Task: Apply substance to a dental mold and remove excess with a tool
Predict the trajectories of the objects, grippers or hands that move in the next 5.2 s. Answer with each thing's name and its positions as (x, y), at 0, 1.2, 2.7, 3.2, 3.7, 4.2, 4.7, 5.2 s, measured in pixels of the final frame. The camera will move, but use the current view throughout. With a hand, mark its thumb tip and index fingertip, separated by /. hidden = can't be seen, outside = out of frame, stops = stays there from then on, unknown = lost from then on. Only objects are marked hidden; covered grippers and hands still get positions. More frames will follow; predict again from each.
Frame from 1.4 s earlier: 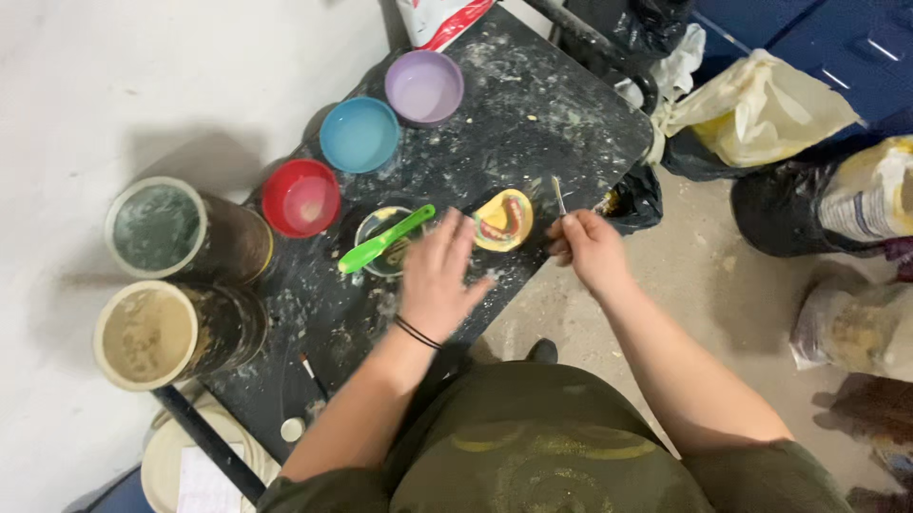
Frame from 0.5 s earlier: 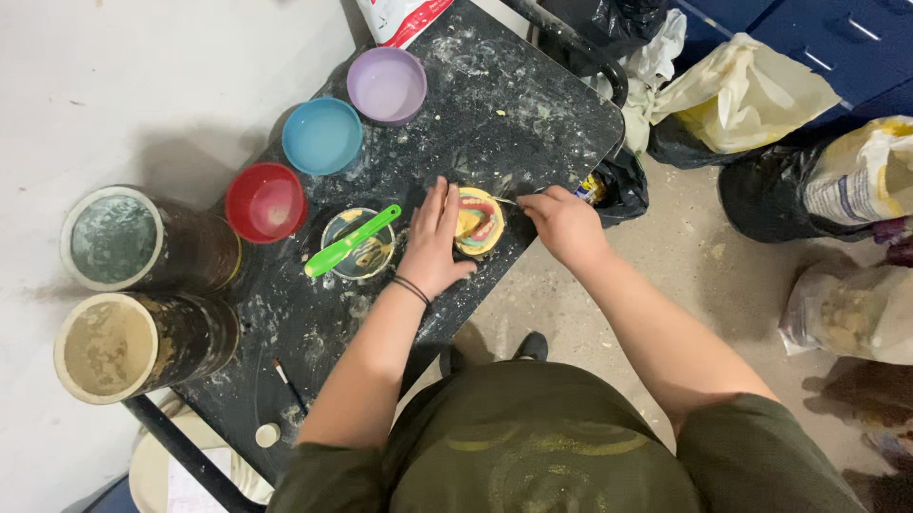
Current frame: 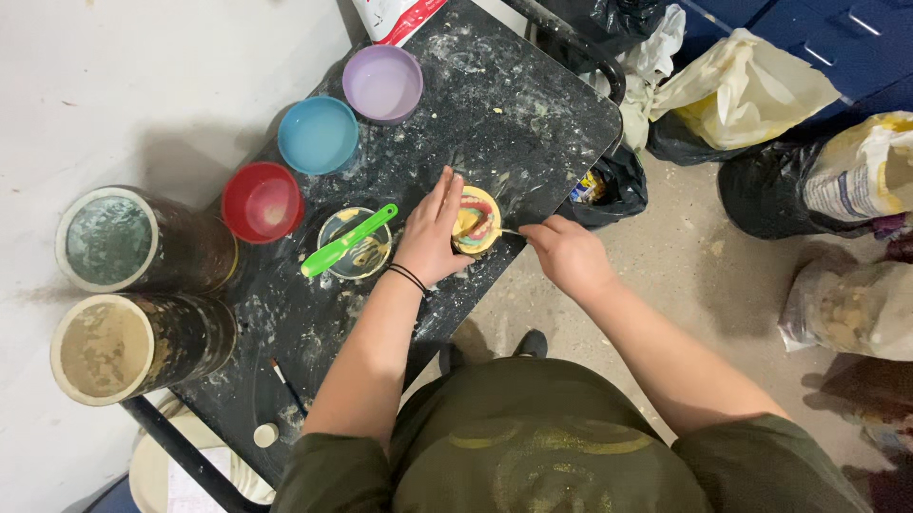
yellow dental mold with pink denture: (474, 221) (457, 199) (466, 225) stops
thin metal dental spatula: (515, 232) (422, 226) (484, 204) (481, 206) (483, 212) (481, 216) (512, 206) (486, 213)
left hand: (469, 261)/(459, 175) (394, 267)/(335, 207) (444, 258)/(454, 230) (439, 257)/(456, 231) (439, 258)/(457, 234) (437, 262)/(455, 235) (429, 265)/(423, 223) (435, 263)/(430, 219)
right hand: (530, 239)/(525, 230) (458, 229)/(460, 229) (474, 221)/(475, 195) (475, 224)/(473, 198) (477, 225)/(473, 201) (479, 227)/(475, 204) (498, 213)/(496, 202) (479, 225)/(477, 204)

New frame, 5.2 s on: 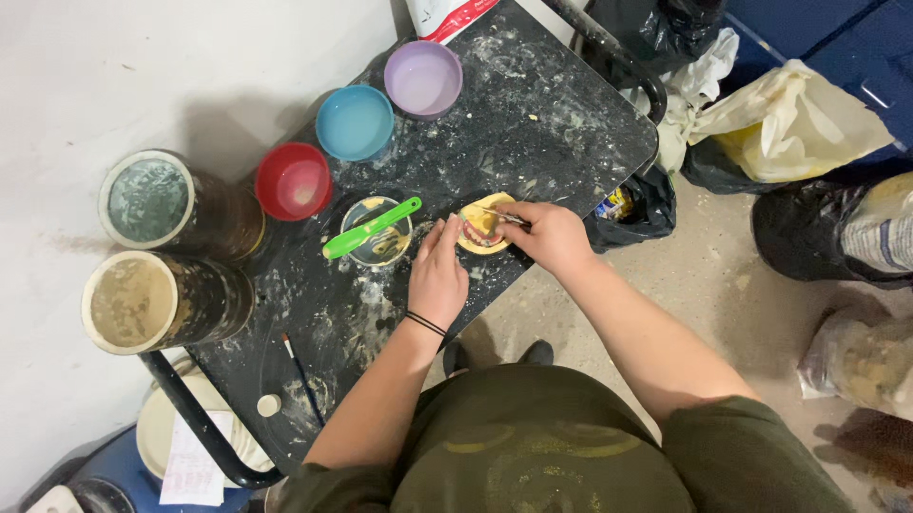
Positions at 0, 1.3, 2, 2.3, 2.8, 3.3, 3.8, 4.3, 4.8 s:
thin metal dental spatula: (509, 218) (513, 213) (539, 211) (536, 220) (533, 242) (487, 261) (414, 237) (535, 246) (534, 254)
left hand: (452, 261)/(454, 217) (460, 256)/(474, 238) (482, 267)/(468, 211) (482, 264)/(466, 201) (485, 258)/(464, 196) (418, 274)/(375, 217) (405, 253)/(364, 189) (483, 275)/(467, 207) (499, 259)/(476, 199)
right hand: (501, 228)/(501, 208) (500, 231)/(503, 205) (550, 215)/(549, 208) (550, 219)/(544, 215) (546, 244)/(543, 239) (505, 261)/(502, 258) (433, 246)/(435, 247) (550, 257)/(550, 249) (549, 260)/(552, 254)

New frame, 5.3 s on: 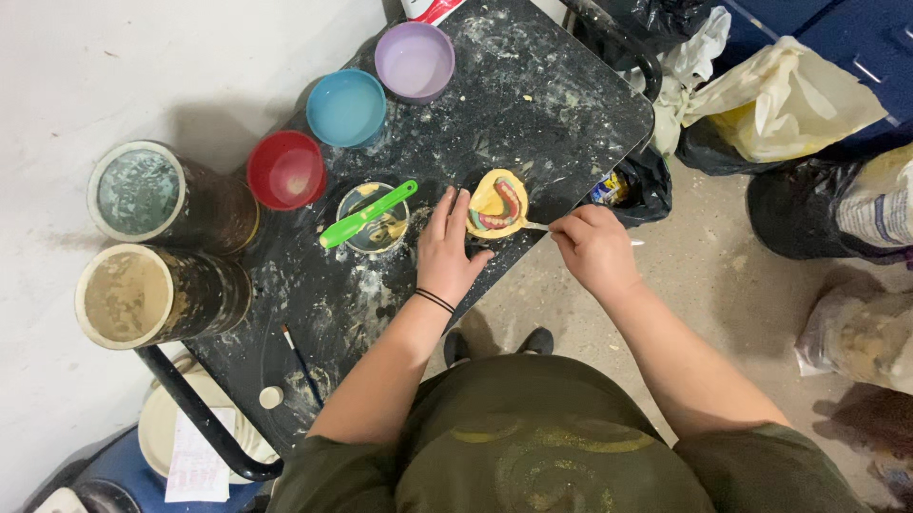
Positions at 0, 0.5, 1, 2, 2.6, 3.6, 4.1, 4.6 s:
thin metal dental spatula: (539, 227) (467, 229) (468, 190) (521, 244) (449, 227) (500, 247) (515, 247) (500, 248)
left hand: (487, 255)/(465, 191) (414, 259)/(354, 180) (420, 244)/(362, 169) (500, 259)/(480, 188) (405, 261)/(344, 182) (457, 280)/(441, 241) (461, 290)/(457, 272) (470, 299)/(467, 287)
right hand: (558, 231)/(554, 226) (482, 236)/(480, 227) (493, 203)/(491, 193) (532, 253)/(533, 247) (461, 232)/(461, 227) (509, 263)/(506, 248) (532, 260)/(530, 251) (513, 267)/(513, 254)

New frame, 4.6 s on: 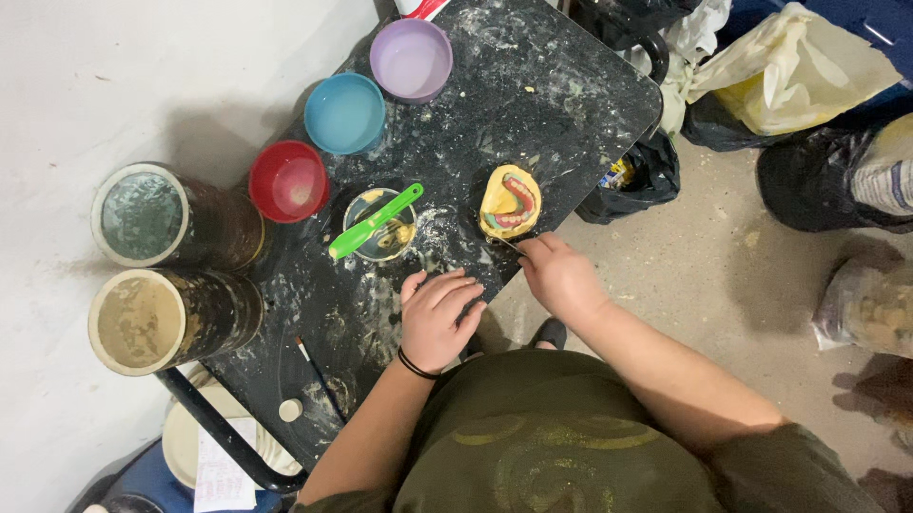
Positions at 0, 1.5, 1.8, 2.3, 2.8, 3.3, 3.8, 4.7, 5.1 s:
thin metal dental spatula: (511, 245) (553, 219) (565, 214) (544, 221) (547, 204) (543, 202) (549, 185) (555, 174) (553, 185)
left hand: (484, 300)/(480, 288) (504, 304)/(498, 293) (521, 262)/(486, 201) (507, 247)/(483, 170) (518, 242)/(485, 165) (504, 239)/(487, 158) stops
right hand: (525, 263)/(524, 250) (571, 217)/(566, 213) (584, 209)/(582, 205) (559, 218)/(557, 215) (561, 199)/(563, 194) (557, 196)/(558, 193) (565, 179)/(565, 175) (568, 176)/(567, 167) (567, 193)/(569, 182)

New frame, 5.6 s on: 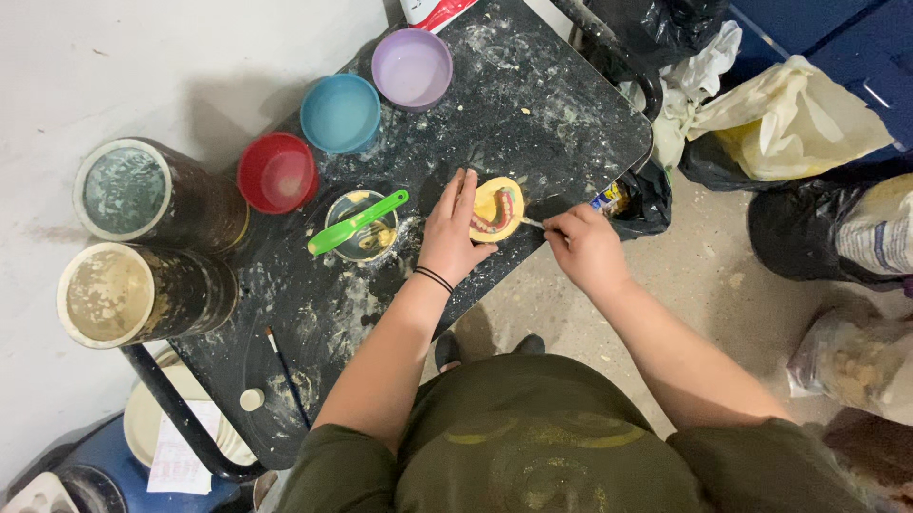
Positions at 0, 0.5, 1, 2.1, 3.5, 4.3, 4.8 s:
thin metal dental spatula: (535, 222) (526, 230) (537, 218) (541, 209) (405, 228) (554, 177) (520, 189)
left hand: (493, 247)/(472, 169) (492, 245)/(471, 170) (492, 246)/(469, 172) (487, 247)/(470, 172) (400, 243)/(346, 175) (486, 271)/(468, 204) (491, 292)/(446, 220)
right hand: (548, 235)/(549, 225) (537, 230)/(539, 224) (550, 220)/(550, 210) (555, 217)/(555, 210) (437, 238)/(431, 236) (564, 192)/(550, 203) (529, 206)/(523, 204)

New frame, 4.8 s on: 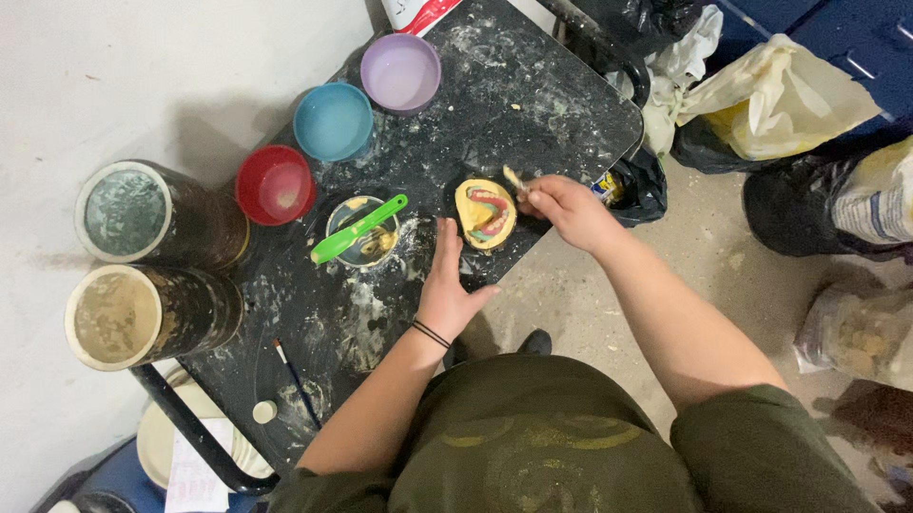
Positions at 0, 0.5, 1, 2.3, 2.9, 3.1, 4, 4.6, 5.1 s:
thin metal dental spatula: (518, 182) (515, 237) (525, 222) (501, 217) (384, 242) (387, 239) (518, 227) (517, 233) (523, 222)
left hand: (497, 287)/(448, 219) (495, 305)/(455, 240) (493, 310)/(456, 250) (465, 284)/(448, 236) (388, 259)/(337, 194) (391, 261)/(333, 196) (481, 299)/(472, 265) (478, 300)/(473, 272) (476, 300)/(469, 276)
right hand: (528, 199)/(522, 197) (534, 238)/(531, 231) (540, 219)/(534, 215) (514, 220)/(505, 211) (414, 232)/(416, 241) (416, 245)/(413, 248) (526, 225)/(527, 221) (533, 230)/(530, 227) (537, 217)/(535, 217)

